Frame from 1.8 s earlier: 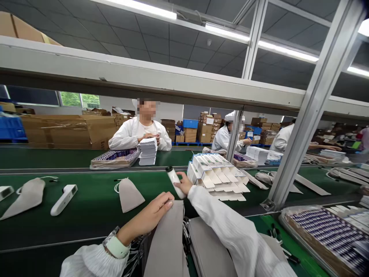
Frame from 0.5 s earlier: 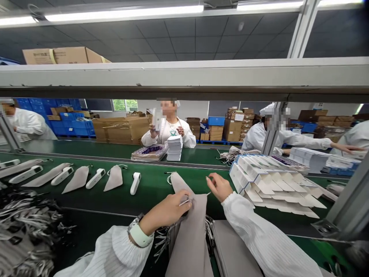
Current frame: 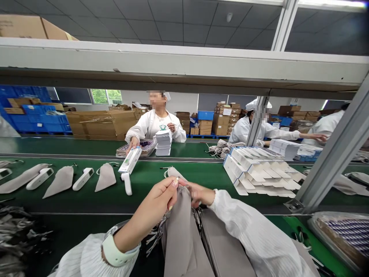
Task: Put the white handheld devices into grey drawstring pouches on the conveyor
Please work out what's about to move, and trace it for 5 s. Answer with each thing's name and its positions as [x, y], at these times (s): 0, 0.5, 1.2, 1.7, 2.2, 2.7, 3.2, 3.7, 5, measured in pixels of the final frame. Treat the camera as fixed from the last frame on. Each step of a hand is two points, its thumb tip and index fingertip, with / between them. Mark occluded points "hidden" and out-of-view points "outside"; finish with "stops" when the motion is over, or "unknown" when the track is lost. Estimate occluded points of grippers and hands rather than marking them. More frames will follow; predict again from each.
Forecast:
white handheld device: [126, 183] [126, 183] [117, 186] [175, 159] [220, 166] [220, 173] [217, 175] [214, 175] hidden
grey drawstring pouch: [179, 229] [192, 205] [201, 190] stops
grey drawstring pouch: hidden [188, 241] [188, 241] [188, 241] [188, 241] [188, 241] [192, 244] [191, 243] [169, 237]
left hand: [179, 181]/[187, 188] [173, 217]/[177, 214] [172, 229]/[178, 224] [174, 214]/[184, 213] [185, 208]/[190, 207] [187, 207]/[190, 212] [195, 212]/[190, 217] [196, 214]/[195, 219] [183, 187]/[177, 197]

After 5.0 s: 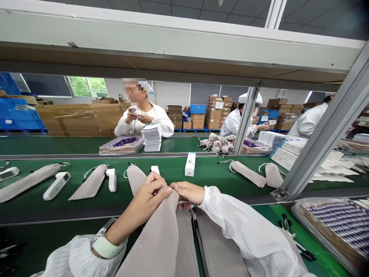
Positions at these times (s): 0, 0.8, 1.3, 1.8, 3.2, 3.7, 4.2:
white handheld device: [155, 171] [155, 171] [155, 171] [184, 178] hidden hidden hidden
grey drawstring pouch: [157, 240] [177, 240] [209, 177] [242, 183] stops
grey drawstring pouch: [186, 245] [186, 245] [186, 245] [186, 245] [164, 236] [167, 248] [209, 176]
left hand: [171, 186]/[165, 197] [172, 186]/[178, 190] [175, 206]/[177, 207] [165, 213]/[168, 214] [172, 187]/[171, 192] [173, 195]/[181, 204] [170, 211]/[171, 213]
right hand: [173, 184]/[172, 197] [178, 201]/[170, 187] [207, 167]/[209, 158] [195, 177]/[193, 170] [184, 174]/[181, 181] [167, 226]/[165, 213] [212, 170]/[213, 162]

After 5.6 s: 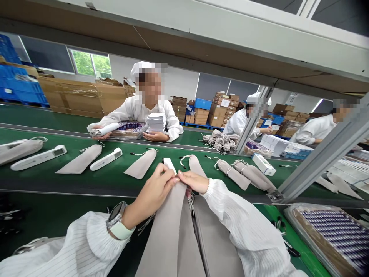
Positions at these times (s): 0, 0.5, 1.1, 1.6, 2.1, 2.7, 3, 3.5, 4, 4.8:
white handheld device: [170, 165] [170, 165] [170, 165] [192, 166] [191, 164] hidden hidden hidden hidden hidden
white handheld device: [106, 159] [106, 159] [106, 159] [106, 159] [106, 159] [106, 159] [106, 159] [106, 159] [176, 159] hidden
grey drawstring pouch: [164, 231] hidden [209, 170] [244, 175] stops
grey drawstring pouch: hidden hidden [178, 236] [175, 240] [182, 233] [187, 215] [197, 213] [215, 168] [254, 179] [254, 179]
grey drawstring pouch: hidden hidden hidden hidden hidden hidden hidden [178, 238] [175, 235] [156, 230]
left hand: [176, 176]/[174, 184] [173, 174]/[179, 184] [169, 198]/[167, 200] [173, 203]/[166, 209] [181, 183]/[177, 193] [179, 182]/[167, 198] [170, 170]/[174, 182] [168, 210]/[172, 208] [178, 205]/[170, 208] [174, 173]/[172, 181]
right hand: [176, 173]/[174, 190] [191, 164]/[187, 165] [208, 166]/[213, 158] [195, 172]/[195, 161] [192, 159]/[193, 146] [206, 149]/[203, 157] [169, 194]/[168, 173] [208, 169]/[211, 156] [176, 167]/[178, 163] [176, 170]/[173, 181]

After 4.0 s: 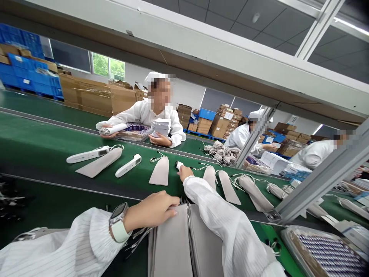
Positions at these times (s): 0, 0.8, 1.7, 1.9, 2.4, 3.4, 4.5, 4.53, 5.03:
white handheld device: [128, 165] [128, 165] [128, 165] [128, 165] [128, 165] [188, 177] hidden hidden hidden
white handheld device: [88, 155] [88, 155] [88, 155] [88, 155] [88, 155] [88, 155] [88, 155] [88, 155] [171, 177]
grey drawstring pouch: [172, 242] [154, 234] [165, 239] [198, 179] [197, 181] [230, 185] [230, 185] [230, 185] hidden
grey drawstring pouch: hidden hidden hidden [172, 250] [172, 250] [171, 241] [195, 174] [201, 174] [194, 180]
left hand: [177, 212]/[169, 214] [177, 180]/[174, 187] [176, 177]/[181, 184] [178, 185]/[182, 179] [165, 211]/[168, 210] [184, 200]/[175, 204] [178, 186]/[183, 189] [177, 194]/[181, 196] [168, 220]/[171, 222]
right hand: [176, 173]/[179, 170] [179, 177]/[174, 187] [175, 217]/[164, 192] [198, 169]/[204, 156] [190, 175]/[190, 167] [190, 169]/[191, 162] [199, 165]/[207, 159] [203, 165]/[210, 159] [186, 174]/[185, 167]

